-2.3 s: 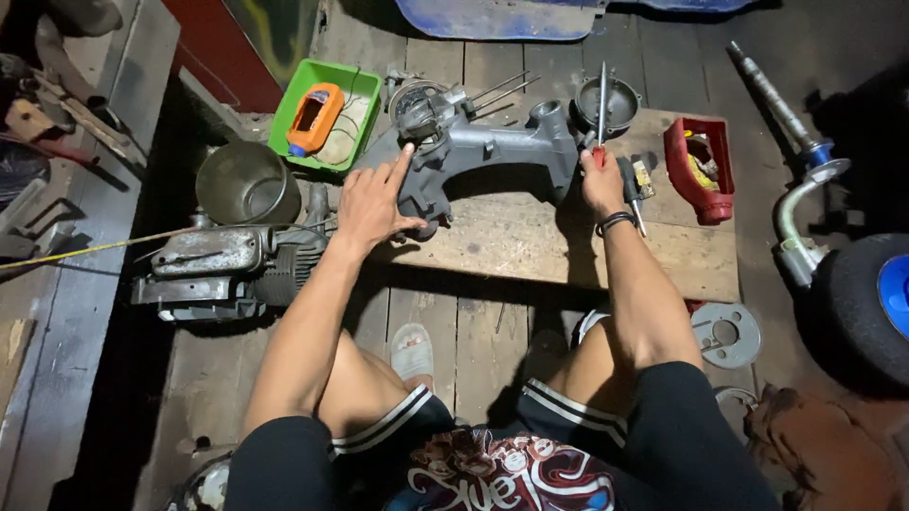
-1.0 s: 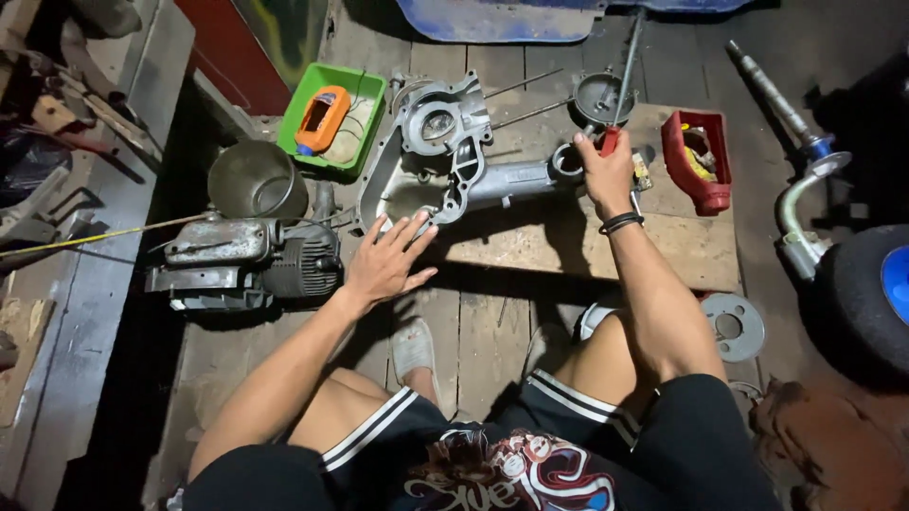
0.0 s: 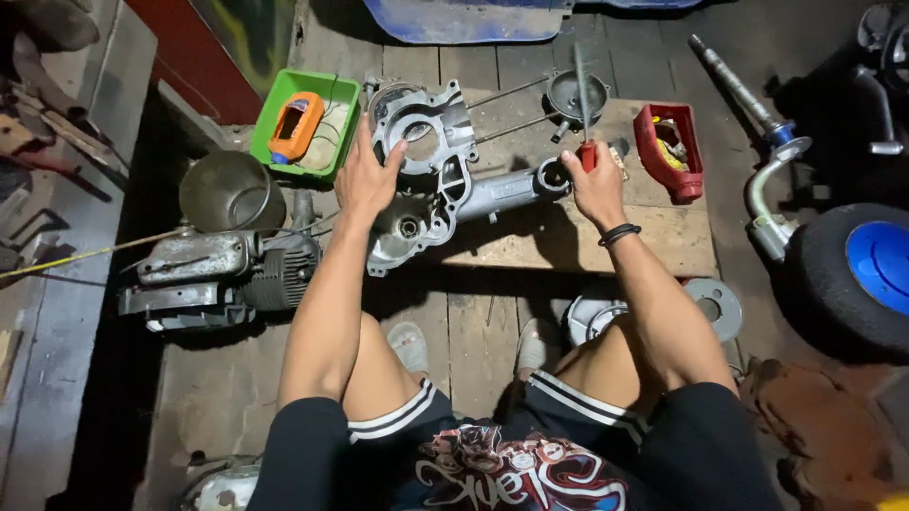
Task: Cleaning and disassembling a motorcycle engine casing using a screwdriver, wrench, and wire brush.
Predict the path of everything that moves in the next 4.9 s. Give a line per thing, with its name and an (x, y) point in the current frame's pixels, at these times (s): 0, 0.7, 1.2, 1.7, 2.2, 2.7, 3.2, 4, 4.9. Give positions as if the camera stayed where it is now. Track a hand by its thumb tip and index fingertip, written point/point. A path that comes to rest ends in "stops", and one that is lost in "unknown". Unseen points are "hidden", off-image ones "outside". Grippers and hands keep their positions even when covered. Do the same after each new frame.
silver engine casing: (443, 177) (448, 180) (452, 179) (450, 181) (452, 179) (448, 181) (449, 185) (455, 195) (451, 188)
wire brush with red handle: (585, 116) (541, 133) (501, 146) (562, 124) (517, 145) (576, 117) (619, 122) (645, 151) (580, 138)
left hand: (402, 141)/(365, 116) (406, 148)/(374, 122) (411, 148)/(379, 124) (410, 149)/(377, 124) (412, 150)/(379, 125) (408, 149)/(373, 122) (401, 132)/(365, 105) (444, 133)/(413, 86) (445, 138)/(415, 84)
right hand: (562, 153)/(581, 158) (540, 169)/(548, 166) (511, 188)/(518, 179) (562, 169)/(575, 160) (526, 192)/(531, 182) (579, 168)/(593, 152) (609, 165)/(629, 148) (648, 181)/(652, 185) (595, 154)/(618, 171)

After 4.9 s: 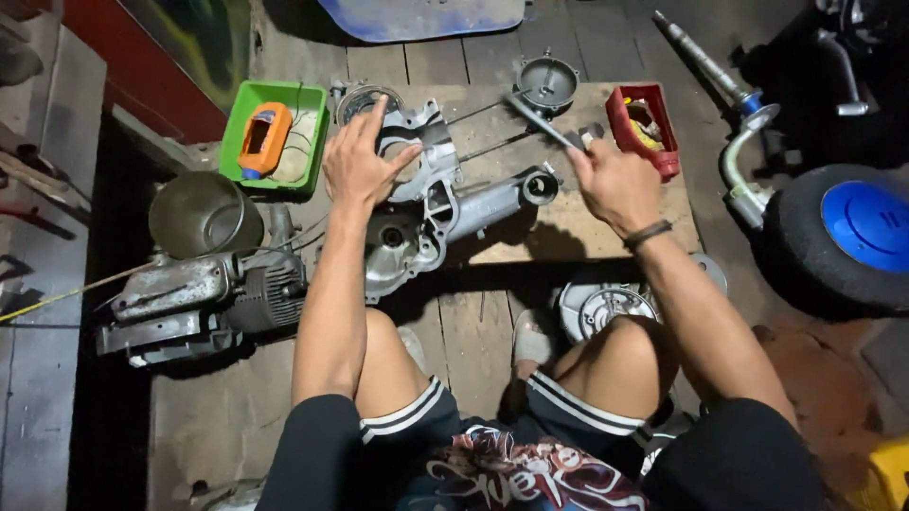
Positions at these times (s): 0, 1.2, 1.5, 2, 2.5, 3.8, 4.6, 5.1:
wire brush with red handle: (557, 135) (535, 139) (581, 160) (554, 135) (555, 140) (565, 107) (489, 170) (517, 141)
left hand: (421, 149)/(384, 97) (424, 159)/(383, 104) (424, 161)/(382, 106) (423, 161)/(383, 106) (424, 162)/(383, 106) (428, 164)/(386, 108) (431, 166)/(391, 116) (434, 165)/(393, 118)
right hand: (574, 150)/(599, 164) (552, 161)/(575, 163) (598, 181)/(616, 188) (567, 154)/(588, 159) (564, 164)/(585, 167) (577, 125)/(602, 125) (514, 232)/(508, 191) (545, 198)/(536, 159)

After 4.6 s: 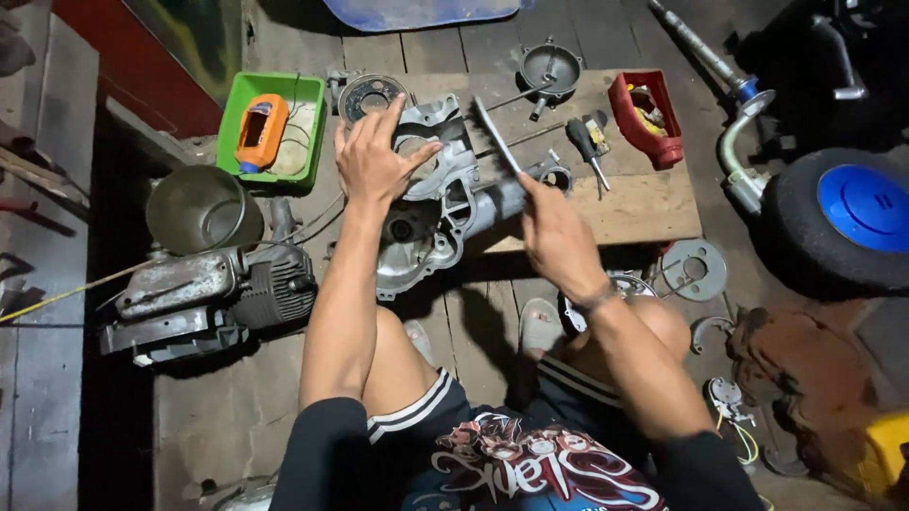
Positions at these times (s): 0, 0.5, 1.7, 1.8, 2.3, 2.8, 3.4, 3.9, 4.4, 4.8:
silver engine casing: (446, 193) (447, 196) (450, 194) (448, 192) (458, 205) (458, 214) (468, 234) (460, 188) (445, 156) (446, 163)
wire brush with red handle: (506, 153) (539, 123) (705, 102) (659, 100) (590, 82) (598, 92) (621, 109) (606, 78) (594, 79) (620, 131)
left hand: (444, 148)/(402, 95) (446, 147)/(404, 97) (440, 140)/(401, 93) (436, 137)/(402, 92) (432, 146)/(411, 110) (415, 164)/(425, 127) (422, 210)/(420, 146) (434, 186)/(425, 105) (459, 179)/(460, 109) (478, 192)/(478, 133)
right hand: (530, 217)/(525, 175) (565, 182)/(558, 142) (703, 146)/(735, 104) (648, 151)/(669, 129) (561, 115)/(565, 111) (565, 124)/(566, 113) (596, 126)/(595, 120) (583, 94)/(581, 91) (574, 98)/(573, 95) (609, 163)/(629, 173)

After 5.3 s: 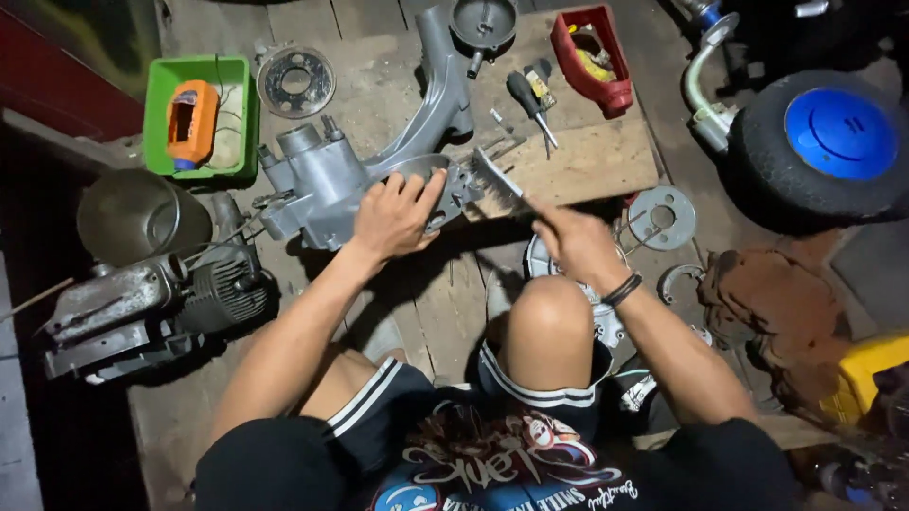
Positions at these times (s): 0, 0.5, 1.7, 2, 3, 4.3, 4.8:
silver engine casing: (391, 173) (392, 176) (382, 179) (381, 175) (383, 150) (383, 148) (379, 155)
wire brush with red handle: (514, 192) (523, 182) (534, 152) (546, 138) (478, 171) (488, 173) (525, 157)
left hand: (436, 223)/(442, 168) (431, 226)/(437, 166) (426, 226)/(429, 168) (426, 223)/(426, 162) (420, 187)/(401, 128) (415, 189)/(402, 124) (418, 193)/(398, 131)
right hand: (539, 228)/(531, 202) (542, 223)/(541, 202) (551, 192)/(549, 167) (557, 190)/(562, 163) (491, 199)/(492, 182) (502, 218)/(502, 195) (534, 195)/(535, 172)

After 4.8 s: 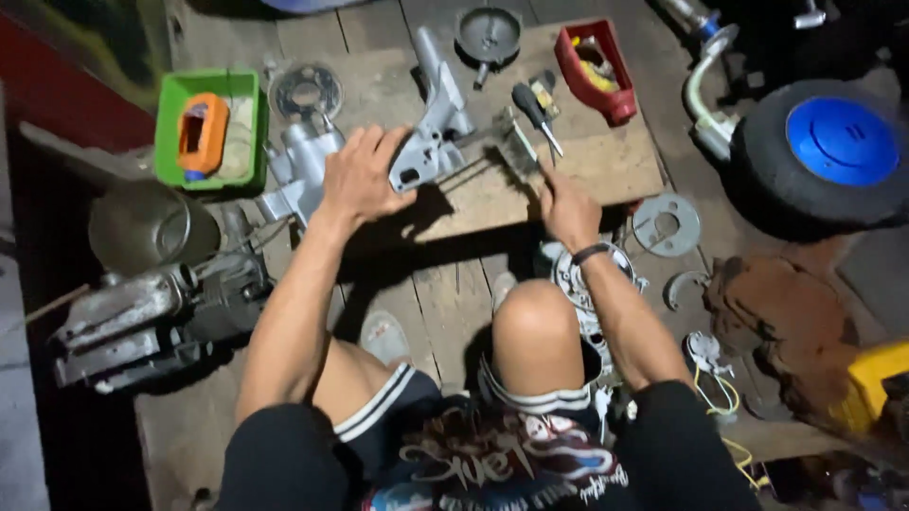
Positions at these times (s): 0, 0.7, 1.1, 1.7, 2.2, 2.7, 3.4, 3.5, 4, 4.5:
silver engine casing: (386, 152) (382, 130) (372, 131) (376, 130) (371, 126) (371, 130) (364, 136) (362, 138) stops
wire brush with red handle: (531, 153) (695, 72) (618, 98) (606, 105) (594, 108) (590, 109) (559, 115) (553, 116) (539, 113) (530, 110)
left hand: (425, 189)/(406, 127) (406, 154)/(399, 88) (416, 154)/(387, 68) (413, 137)/(368, 61) (409, 123)/(359, 54) (353, 104)/(326, 64) (326, 118)/(309, 97) (325, 120)/(309, 99) (272, 135)/(255, 116) (264, 143)/(247, 126)
right hand: (541, 191)/(541, 168) (659, 123)/(701, 74) (602, 146)/(621, 112) (591, 162)/(617, 105) (586, 161)/(607, 110) (588, 163)/(604, 119) (573, 169)/(576, 135) (569, 169)/(570, 136) (558, 163)/(559, 133) (549, 160)/(550, 130)

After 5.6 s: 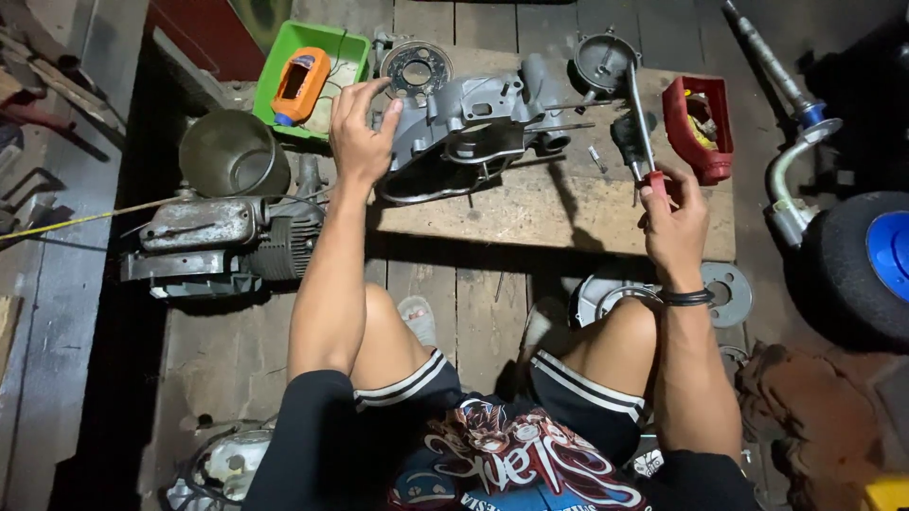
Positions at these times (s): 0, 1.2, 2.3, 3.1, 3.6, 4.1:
wire brush with red handle: (648, 145) (561, 168) (521, 152) (598, 143) (594, 148) (586, 150)
left hand: (398, 103)/(389, 82) (417, 110)/(411, 88) stops
right hand: (650, 195)/(657, 168) (564, 170)/(606, 174) (534, 158)/(570, 156) (616, 142)/(644, 144) (615, 150)/(643, 157) (609, 155)/(639, 164)

